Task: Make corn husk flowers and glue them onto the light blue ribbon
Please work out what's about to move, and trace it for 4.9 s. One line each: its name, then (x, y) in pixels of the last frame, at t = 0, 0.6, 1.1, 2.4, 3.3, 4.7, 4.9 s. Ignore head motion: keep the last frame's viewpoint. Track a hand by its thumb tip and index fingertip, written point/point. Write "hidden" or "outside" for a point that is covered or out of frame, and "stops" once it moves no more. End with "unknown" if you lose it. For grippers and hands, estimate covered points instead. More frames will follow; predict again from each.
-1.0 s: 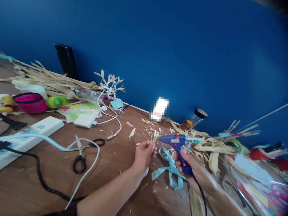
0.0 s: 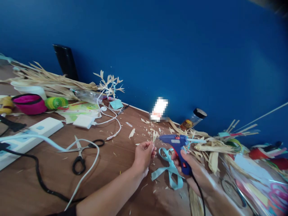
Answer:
blue hot glue gun: (177, 143) (175, 144) (175, 144) (177, 144) (221, 202) (225, 193) (225, 193)
right hand: (180, 151)/(175, 159) (179, 151)/(174, 160) (179, 150)/(174, 159) (179, 151)/(173, 161) (227, 214)/(225, 202) unknown

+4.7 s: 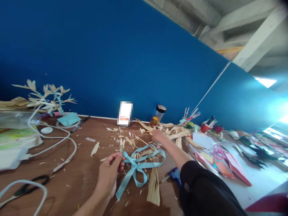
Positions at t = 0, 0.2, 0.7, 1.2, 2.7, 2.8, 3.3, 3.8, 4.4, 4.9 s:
left hand: (124, 154)/(122, 154) (123, 154)/(122, 154) (122, 152)/(120, 152) (125, 154)/(124, 153) (128, 156)/(128, 158) (128, 156)/(129, 157) stops

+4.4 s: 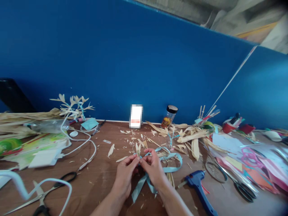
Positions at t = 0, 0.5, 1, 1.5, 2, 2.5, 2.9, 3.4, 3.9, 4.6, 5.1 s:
right hand: (140, 159)/(145, 152) (140, 160)/(146, 153) (139, 161)/(138, 157) (139, 158)/(138, 161) (140, 159)/(141, 164) (140, 159)/(142, 164) (140, 159)/(141, 164) (139, 161)/(139, 166) (140, 159)/(140, 163) (141, 158)/(139, 160) (134, 196)/(129, 180)

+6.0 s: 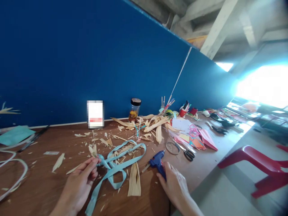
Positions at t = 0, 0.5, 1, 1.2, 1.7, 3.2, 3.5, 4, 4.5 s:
blue hot glue gun: (158, 161) (175, 149) (165, 144) (148, 147) (122, 156) (112, 144) (112, 147) stops
light blue ribbon: (113, 169) (113, 169) (113, 169) (113, 169) (113, 169) (91, 177) (92, 178) (93, 178) (90, 182)
right hand: (161, 173)/(162, 169) (181, 157)/(180, 152) (166, 151)/(164, 154) (149, 154)/(148, 162) (121, 162)/(116, 167) (101, 155)/(104, 154) (102, 157)/(102, 156) (102, 158)/(102, 157) (101, 159)/(101, 158)

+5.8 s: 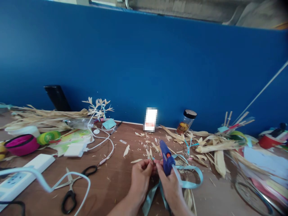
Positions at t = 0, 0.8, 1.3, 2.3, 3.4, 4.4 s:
left hand: (154, 161)/(157, 162) (153, 159)/(155, 162) (153, 160)/(155, 162) (153, 160)/(154, 165) (150, 157)/(150, 160) (152, 157)/(151, 158)
right hand: (158, 163)/(157, 162) (158, 164)/(160, 163) (158, 164)/(159, 164) (156, 166)/(159, 161) (160, 168)/(158, 170) (164, 162)/(162, 164)

